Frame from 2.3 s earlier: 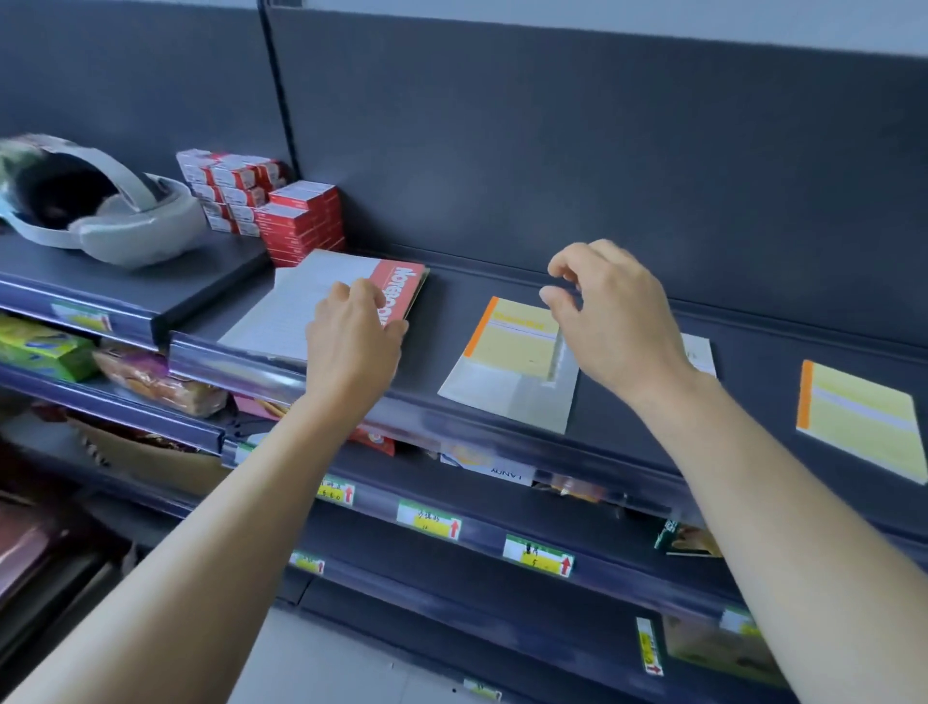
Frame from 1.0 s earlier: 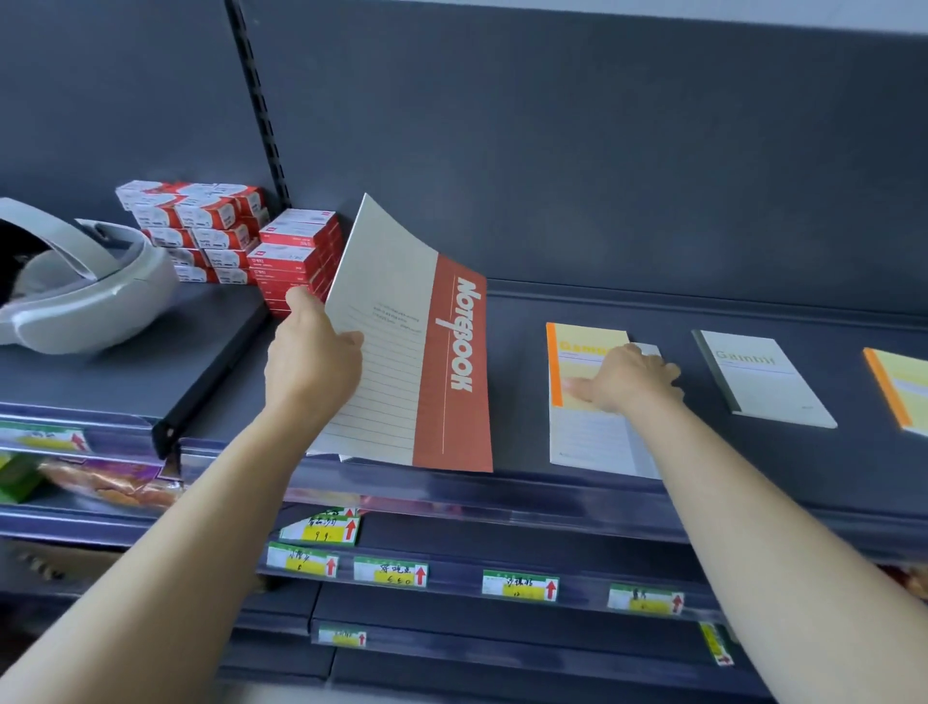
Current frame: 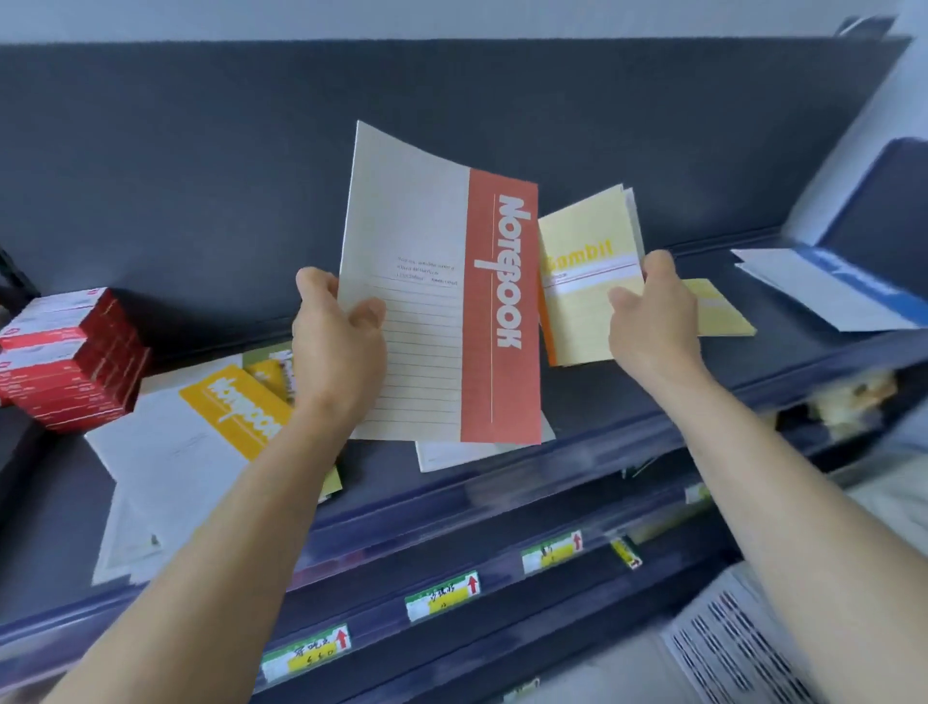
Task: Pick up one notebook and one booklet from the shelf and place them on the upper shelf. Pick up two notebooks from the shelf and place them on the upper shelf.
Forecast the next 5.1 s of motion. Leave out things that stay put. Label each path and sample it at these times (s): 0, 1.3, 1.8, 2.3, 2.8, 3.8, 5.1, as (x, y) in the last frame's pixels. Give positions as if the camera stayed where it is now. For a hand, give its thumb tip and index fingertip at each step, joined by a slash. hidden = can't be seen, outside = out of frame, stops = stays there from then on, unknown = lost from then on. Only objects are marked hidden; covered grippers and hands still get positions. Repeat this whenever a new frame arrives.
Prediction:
red and white notebook: (441, 298) outside outside outside hidden hidden hidden
yellow Gambit booklet with orange spine: (592, 276) hidden outside hidden hidden hidden hidden
left hand: (364, 295)/(344, 289) outside outside outside unknown

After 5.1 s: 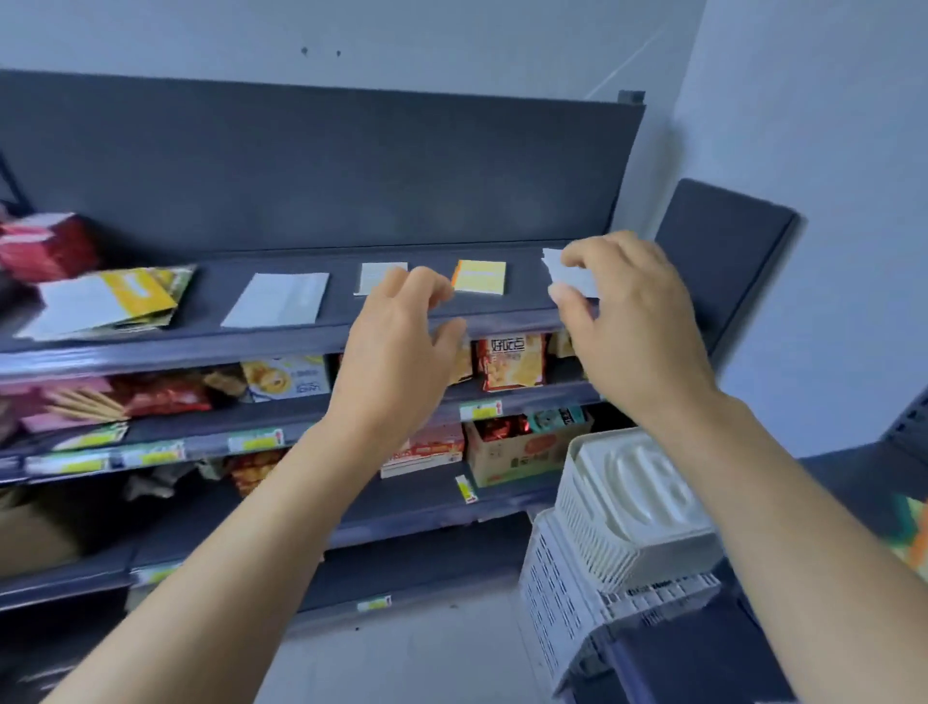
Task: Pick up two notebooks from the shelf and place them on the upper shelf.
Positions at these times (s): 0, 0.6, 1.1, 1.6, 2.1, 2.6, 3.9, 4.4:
orange and white notebook: (104, 298) (104, 298) (104, 298) (114, 302) (134, 264) (154, 260) (295, 207) (482, 235)
grey and white notebook: (278, 299) (278, 299) (278, 299) (278, 299) (278, 299) (286, 304) (380, 213) (534, 264)
left hand: (457, 310)/(452, 289) (267, 262)/(254, 247) (155, 289)/(128, 286) (108, 307)/(52, 307) (91, 267)/(87, 263) (113, 257)/(111, 249) (249, 210)/(252, 213) (436, 227)/(435, 231)
right hand: (566, 284)/(567, 264) (341, 223)/(342, 211) (264, 232)/(265, 223) (195, 250)/(206, 239) (256, 302)/(303, 284) (305, 299)/(317, 294) (410, 208)/(402, 196) (595, 282)/(585, 269)

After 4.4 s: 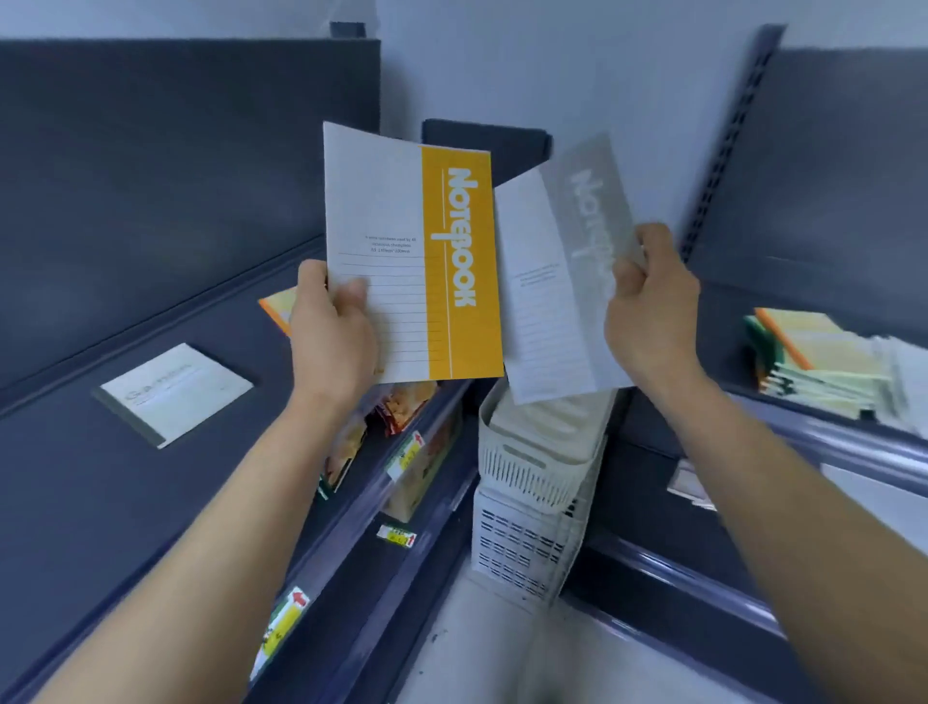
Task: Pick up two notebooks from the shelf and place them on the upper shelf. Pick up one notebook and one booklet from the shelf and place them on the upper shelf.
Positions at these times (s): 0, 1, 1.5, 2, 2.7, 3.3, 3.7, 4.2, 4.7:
orange and white notebook: (413, 258) outside outside outside outside hidden hidden hidden hidden
grey and white notebook: (568, 273) outside outside outside stops
left hand: (348, 275)/(349, 283) outside/(923, 300) (879, 276)/(870, 285) outside outside outside (761, 285)/(728, 276) (508, 293)/(494, 283) (440, 221)/(427, 216)
right hand: (636, 266)/(620, 256) outside outside outside outside outside (817, 234)/(800, 206) (579, 221)/(560, 199) (476, 203)/(476, 192)

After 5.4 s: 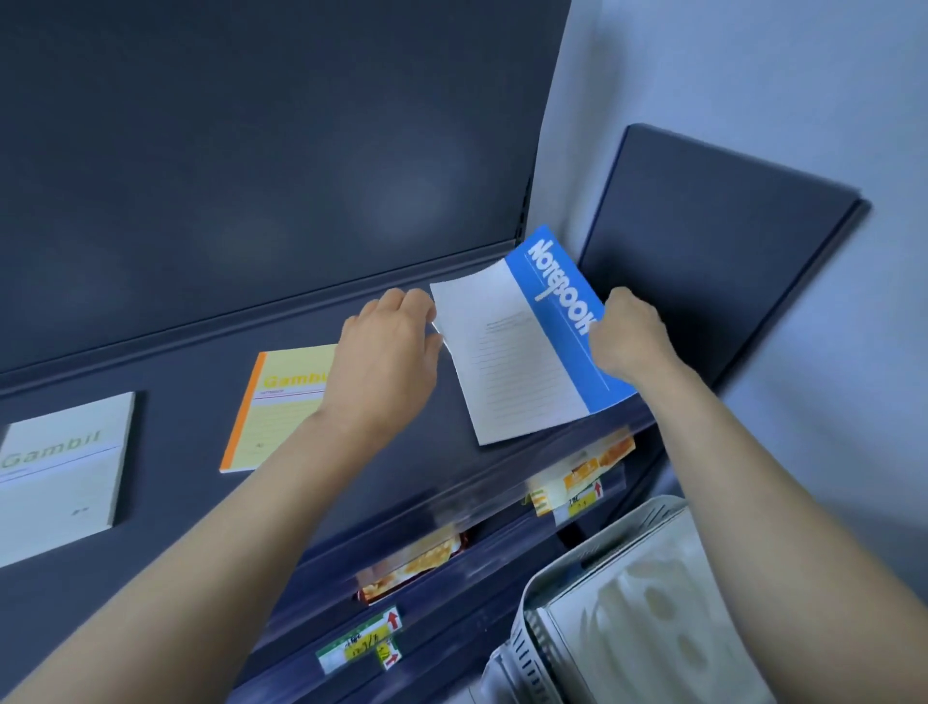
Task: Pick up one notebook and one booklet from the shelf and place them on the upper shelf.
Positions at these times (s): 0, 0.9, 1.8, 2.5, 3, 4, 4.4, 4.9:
blue and white notebook: (531, 341) (646, 277) (886, 416) hidden hidden hidden hidden hidden
green Gambit booklet: hidden (528, 327) (660, 460) hidden hidden hidden hidden hidden
left hand: (430, 324)/(424, 312) (526, 352)/(484, 340) (558, 382)/(554, 381) unknown
right hand: (597, 327)/(605, 320) (748, 273)/(752, 267) outside unknown

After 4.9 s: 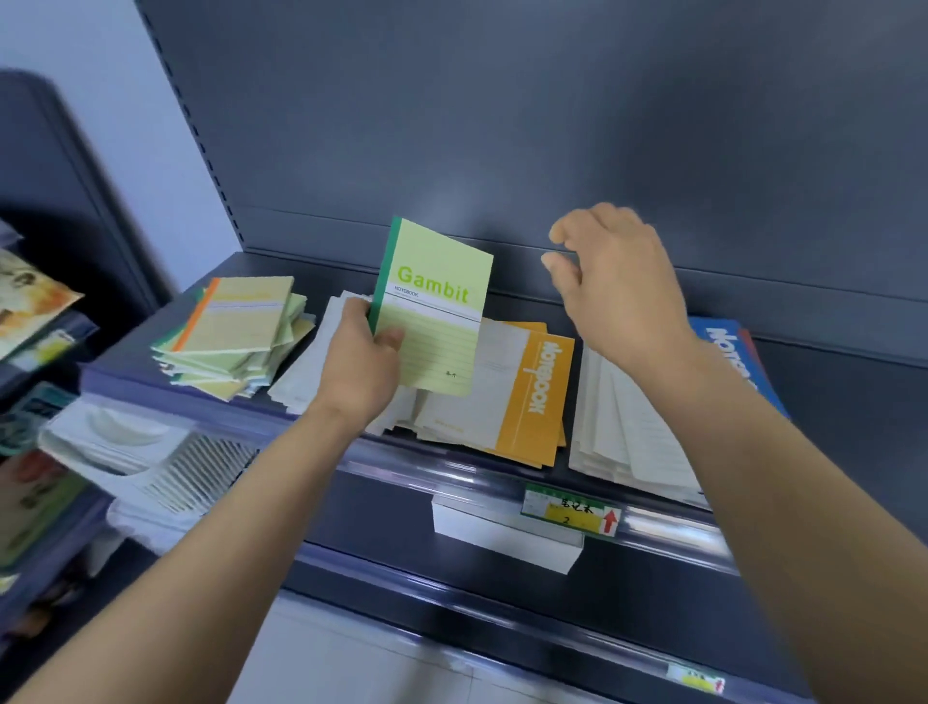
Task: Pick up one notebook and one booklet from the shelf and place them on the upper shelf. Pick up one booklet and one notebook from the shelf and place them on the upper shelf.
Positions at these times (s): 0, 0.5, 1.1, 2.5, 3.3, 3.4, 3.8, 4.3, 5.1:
green Gambit booklet: (431, 306) (228, 306) (231, 330) stops
left hand: (390, 323)/(388, 312) (176, 305)/(176, 301) (71, 269)/(57, 258) unknown
right hand: (553, 243)/(557, 232) (253, 205)/(275, 192) (27, 189)/(50, 171) unknown

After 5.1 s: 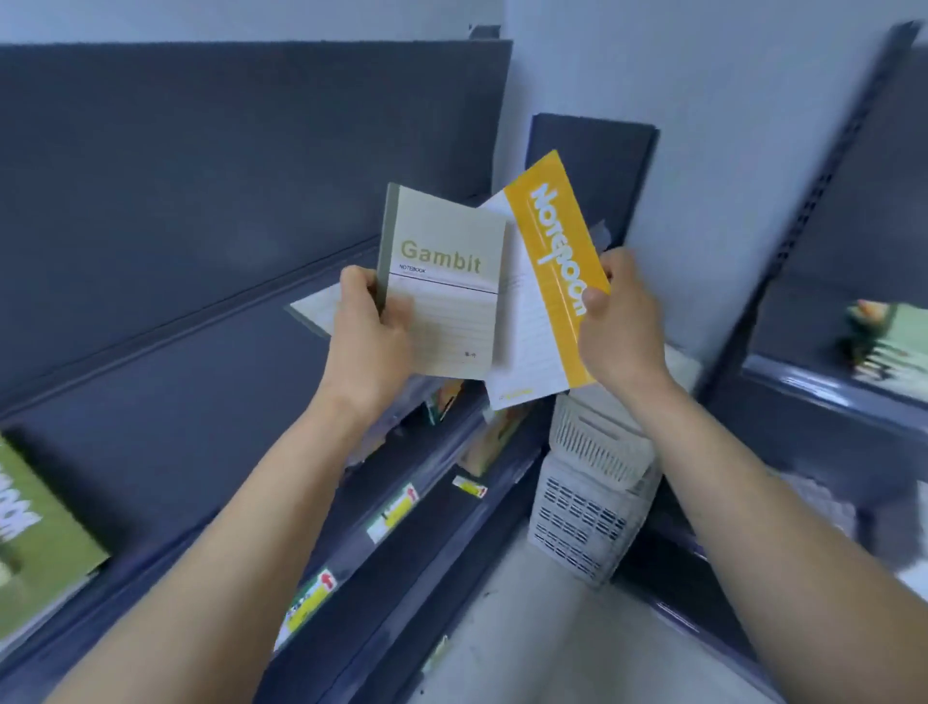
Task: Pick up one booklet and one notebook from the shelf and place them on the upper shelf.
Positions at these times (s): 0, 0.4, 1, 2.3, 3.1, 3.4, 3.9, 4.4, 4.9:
grey Gambit booklet: (441, 283) (856, 239) outside outside outside outside outside hidden hidden
orange and white notebook: (542, 283) (919, 271) outside outside outside outside hidden hidden hidden
left hand: (393, 284)/(391, 282) (757, 248)/(754, 242) outside outside (927, 309)/(909, 307) (920, 325)/(896, 319) (895, 243)/(882, 239) (721, 230)/(703, 223) (451, 268)/(438, 264)
right hand: (603, 291)/(594, 270) outside outside outside outside outside outside (778, 194)/(766, 184) (516, 217)/(507, 206)

